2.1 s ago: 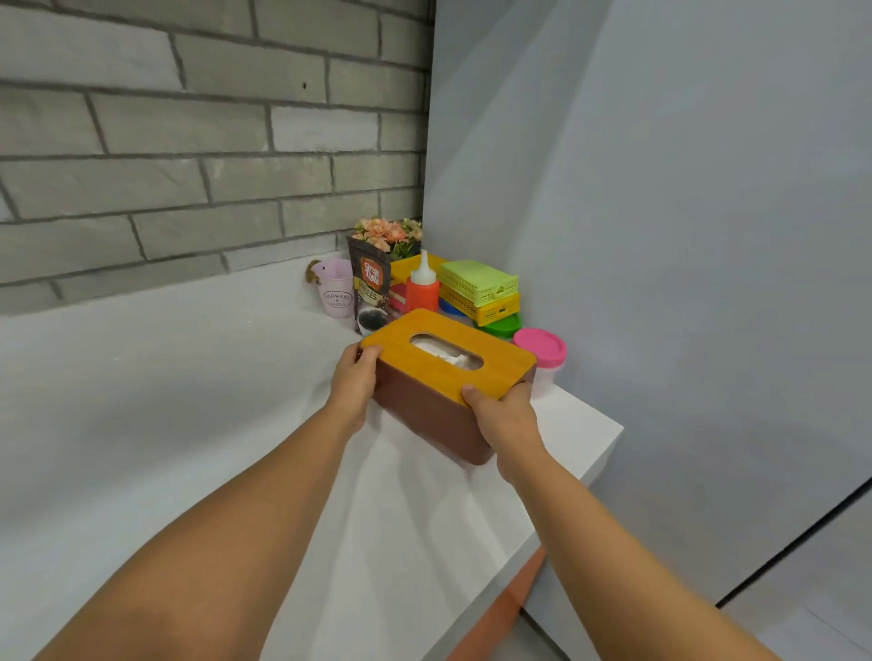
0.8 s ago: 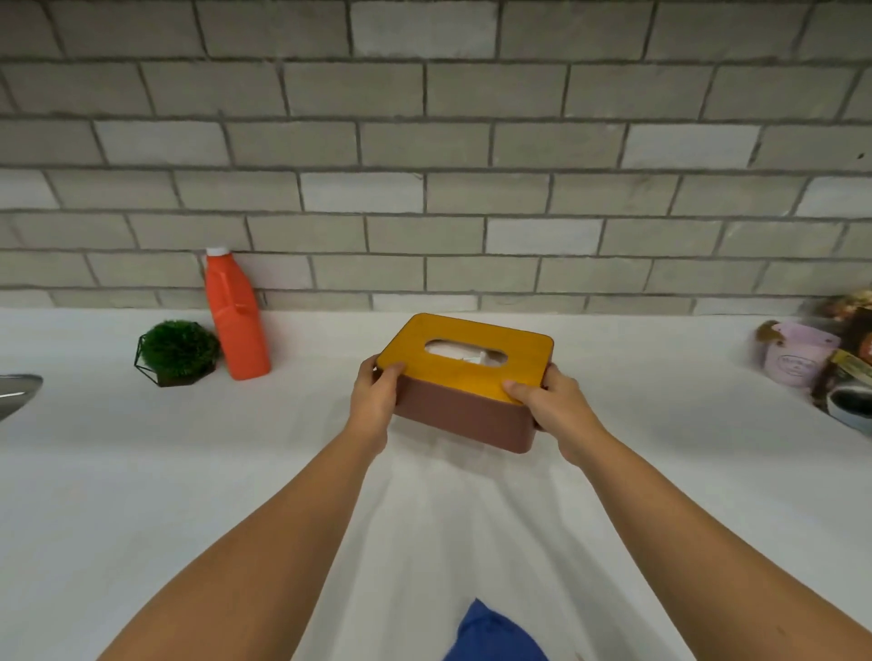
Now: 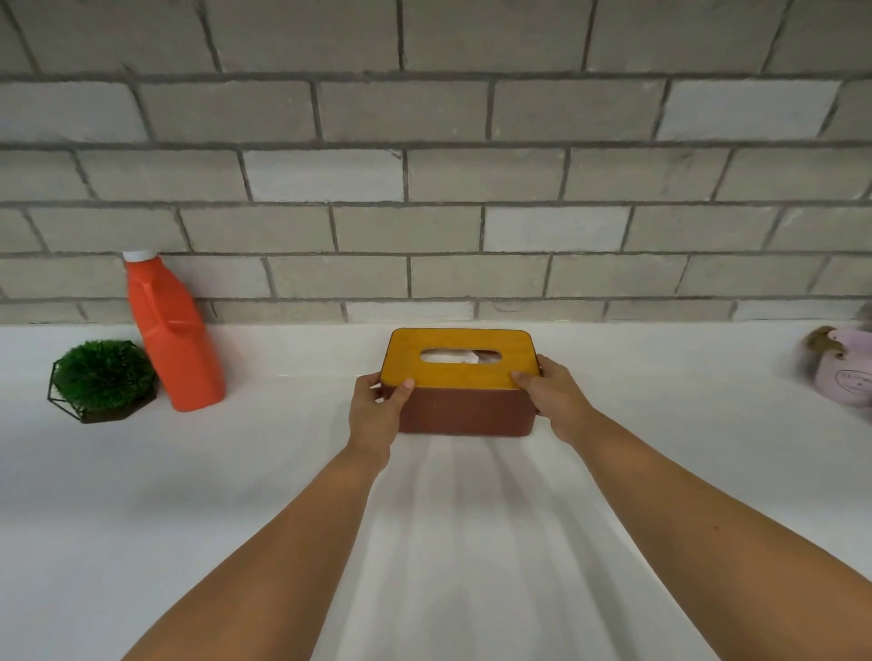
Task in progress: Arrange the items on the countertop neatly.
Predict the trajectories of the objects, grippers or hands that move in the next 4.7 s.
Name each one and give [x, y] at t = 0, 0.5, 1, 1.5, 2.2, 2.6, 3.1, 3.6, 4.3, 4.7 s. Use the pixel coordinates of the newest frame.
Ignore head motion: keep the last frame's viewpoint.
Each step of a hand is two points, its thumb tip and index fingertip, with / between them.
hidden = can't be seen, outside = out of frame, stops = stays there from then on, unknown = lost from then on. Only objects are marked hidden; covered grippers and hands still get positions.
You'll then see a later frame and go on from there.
red squeeze bottle: outside outside outside outside outside outside outside outside outside [579, 499]
left hand: [413, 377]/[390, 377] [421, 371]/[394, 375] [419, 369]/[389, 372] [480, 333]/[438, 313] outside/[804, 381] outside outside outside outside/[846, 407] [597, 511]/[555, 463]
right hand: [513, 369]/[518, 362] [521, 358]/[531, 352] [521, 353]/[534, 348] [571, 364]/[591, 345] outside outside outside outside outside [559, 489]/[576, 442]

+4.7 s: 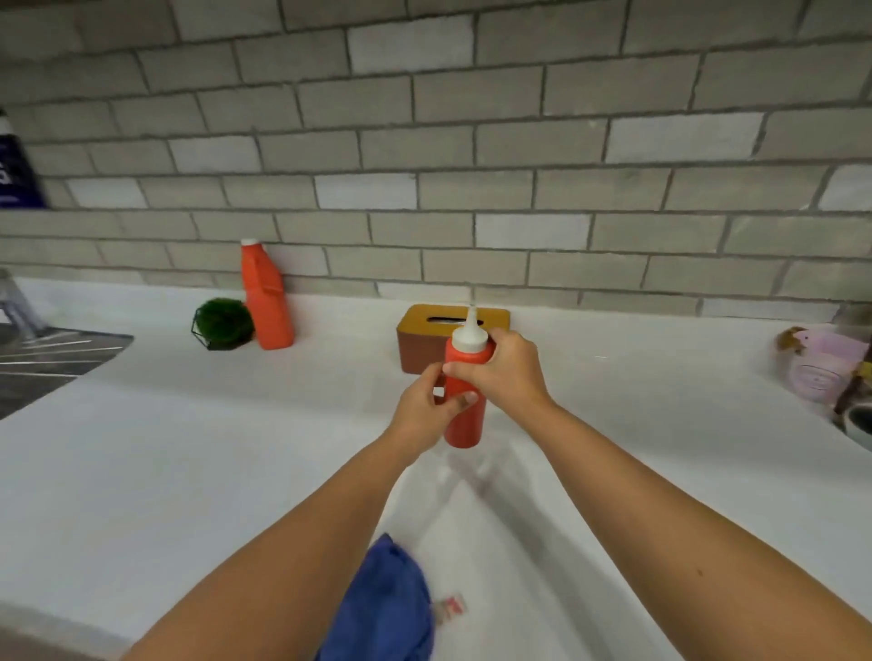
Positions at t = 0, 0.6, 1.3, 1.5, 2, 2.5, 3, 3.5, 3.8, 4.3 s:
red squeeze bottle: [466, 383] [320, 368] [296, 334] [298, 326] [310, 312] stops
left hand: [475, 391]/[462, 367] [325, 373]/[316, 353] [297, 337]/[295, 320] [299, 330]/[298, 317] [309, 316]/[309, 303] [312, 314]/[310, 302] [309, 325]/[304, 326] [383, 313]/[389, 322] [505, 356]/[507, 364] [734, 427]/[727, 436]
right hand: [441, 364]/[465, 346] [299, 352]/[318, 332] [282, 319]/[295, 307] [284, 310]/[298, 300] [298, 298]/[312, 286] [301, 295]/[321, 276] [314, 300]/[339, 282] [398, 330]/[393, 337] [521, 391]/[523, 396] [781, 497]/[771, 497]

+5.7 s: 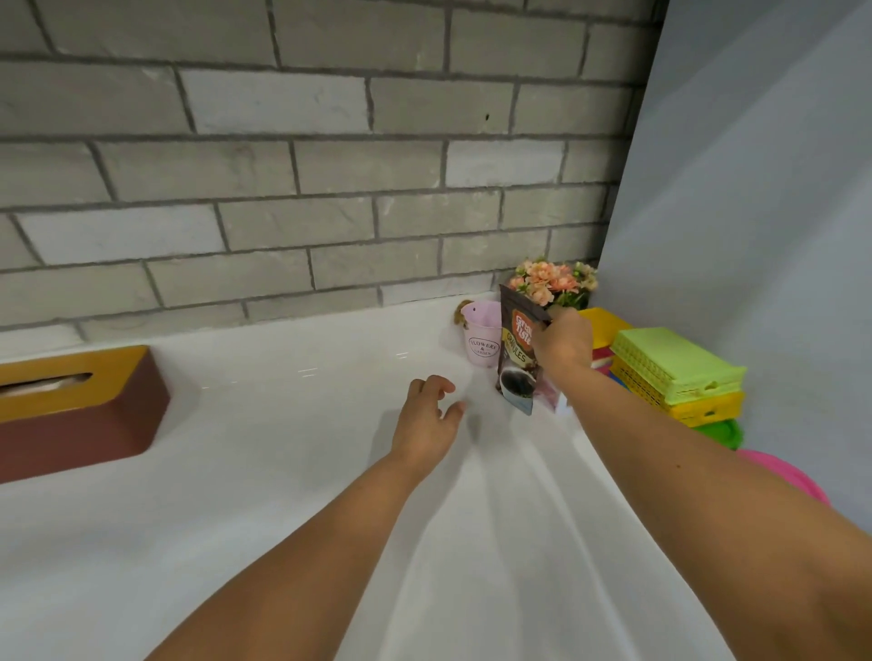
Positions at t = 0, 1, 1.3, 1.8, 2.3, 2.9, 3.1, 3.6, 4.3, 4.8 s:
dark brown coffee pouch: [519, 349] [150, 374] outside outside outside outside outside outside outside outside
left hand: [461, 398]/[452, 388] [182, 446]/[153, 412] outside outside outside outside outside outside outside [63, 500]/[59, 452]
right hand: [544, 324]/[544, 325] [122, 323]/[137, 354] outside outside outside outside outside outside outside [48, 448]/[97, 433]

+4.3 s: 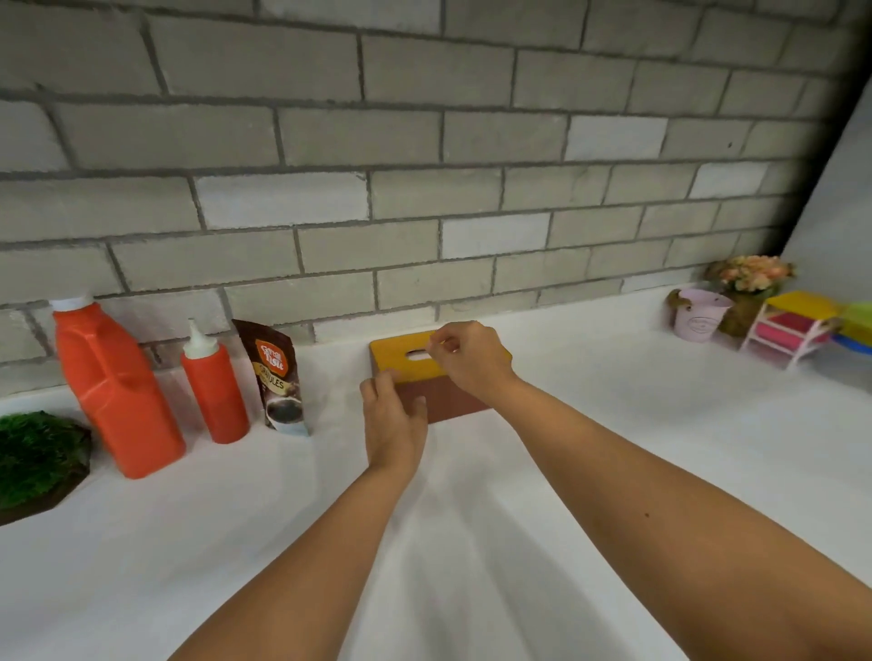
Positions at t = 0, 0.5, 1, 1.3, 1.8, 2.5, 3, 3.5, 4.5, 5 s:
small pink bucket with rope handles: [699, 315] [699, 315] [699, 315] [699, 315] [699, 315] [699, 315] [686, 316] [616, 324] [520, 349] [516, 351]
left hand: [418, 396]/[402, 374] [632, 401]/[608, 374] [793, 415]/[758, 386] [763, 380]/[735, 361] [726, 350]/[701, 336] [677, 346]/[656, 336] [676, 341]/[655, 331] [639, 317]/[635, 313] [535, 338]/[512, 334] [544, 369]/[537, 373]
right hand: [430, 341]/[429, 343] [661, 360]/[652, 357] [834, 392]/[818, 384] [806, 376]/[797, 367] [771, 340]/[769, 324] [718, 312]/[724, 298] [710, 313]/[705, 311] [645, 322]/[640, 319] [558, 335]/[558, 310] [575, 332]/[573, 314]

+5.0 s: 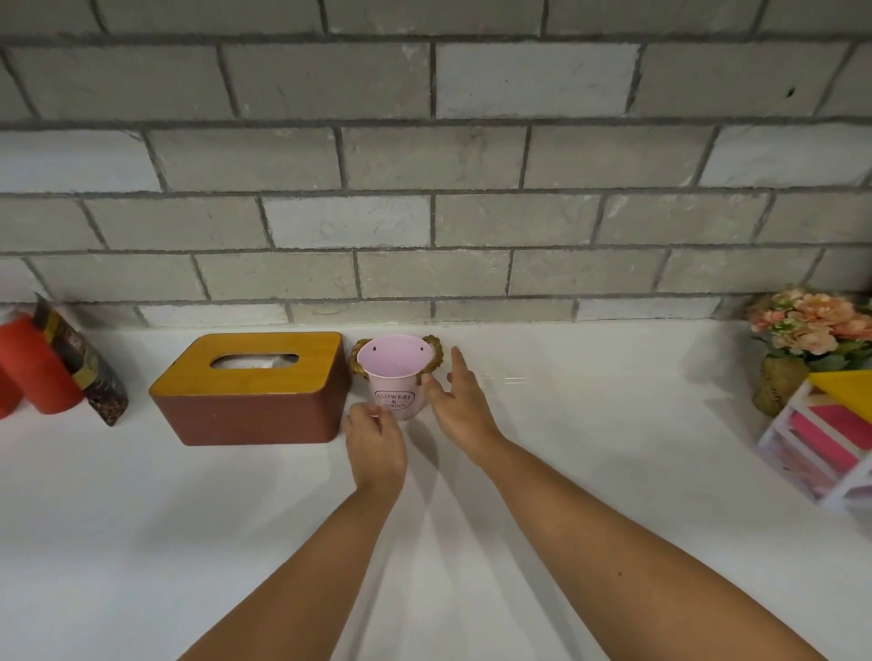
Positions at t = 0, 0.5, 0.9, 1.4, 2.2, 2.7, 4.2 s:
mini drawer organizer with yellow top: [828, 436] [828, 436] [828, 436] [841, 430] [750, 429] [712, 426] [502, 391]
left hand: [382, 411]/[382, 413] [549, 413]/[549, 413] [716, 426]/[711, 423] [796, 399]/[774, 385] [739, 372]/[710, 359] [678, 354]/[659, 345] [495, 382]/[476, 359]
right hand: [426, 370]/[456, 342] [641, 417]/[660, 396] [834, 479]/outside [819, 483]/outside [707, 476]/[731, 443] [817, 369]/[816, 348] [542, 370]/[542, 358]

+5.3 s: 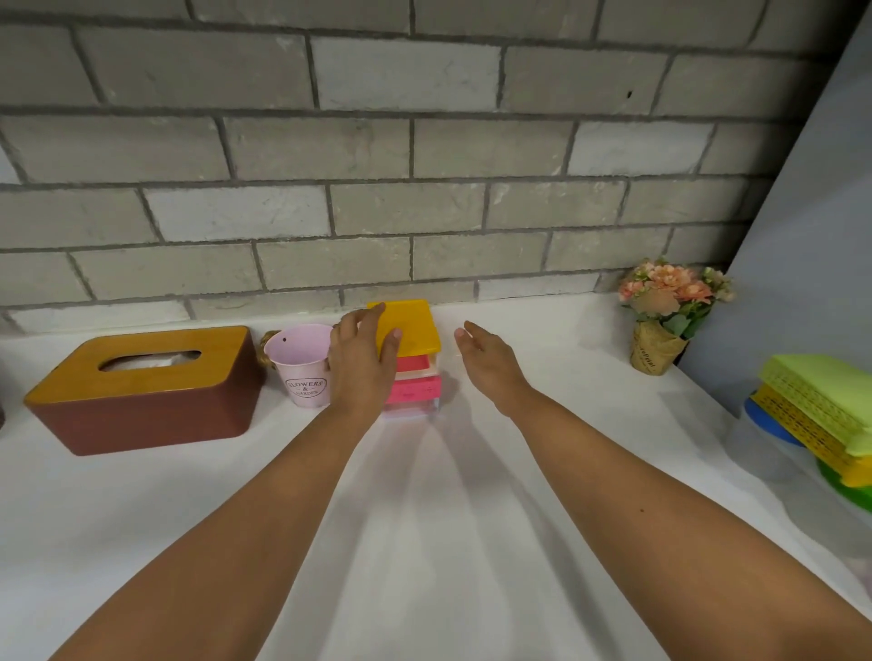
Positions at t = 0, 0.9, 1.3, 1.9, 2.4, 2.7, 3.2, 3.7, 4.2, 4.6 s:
lime green plastic drawer: [824, 395] [824, 395] [814, 395] [797, 363] [630, 360] [547, 399] [458, 431] [418, 398] [410, 373] [405, 364]
yellow plastic drawer: [817, 439] [817, 439] [828, 451] [798, 423] [628, 427] [516, 431] [372, 428] [323, 422] stops
left hand: [393, 325]/[380, 305] [764, 395]/[750, 387] [840, 396]/[816, 412] [819, 372]/[810, 378] [657, 362]/[618, 353] [532, 403]/[531, 360] [406, 433]/[414, 389] [340, 431]/[342, 388] [335, 431]/[339, 387] [336, 437]/[338, 389]
right hand: [460, 328]/[467, 320] outside outside [864, 367]/[846, 367] [665, 362]/[661, 355] [543, 397]/[544, 399] [484, 408]/[470, 432] [456, 390]/[438, 396] [405, 387]/[446, 343] [404, 361]/[440, 320]

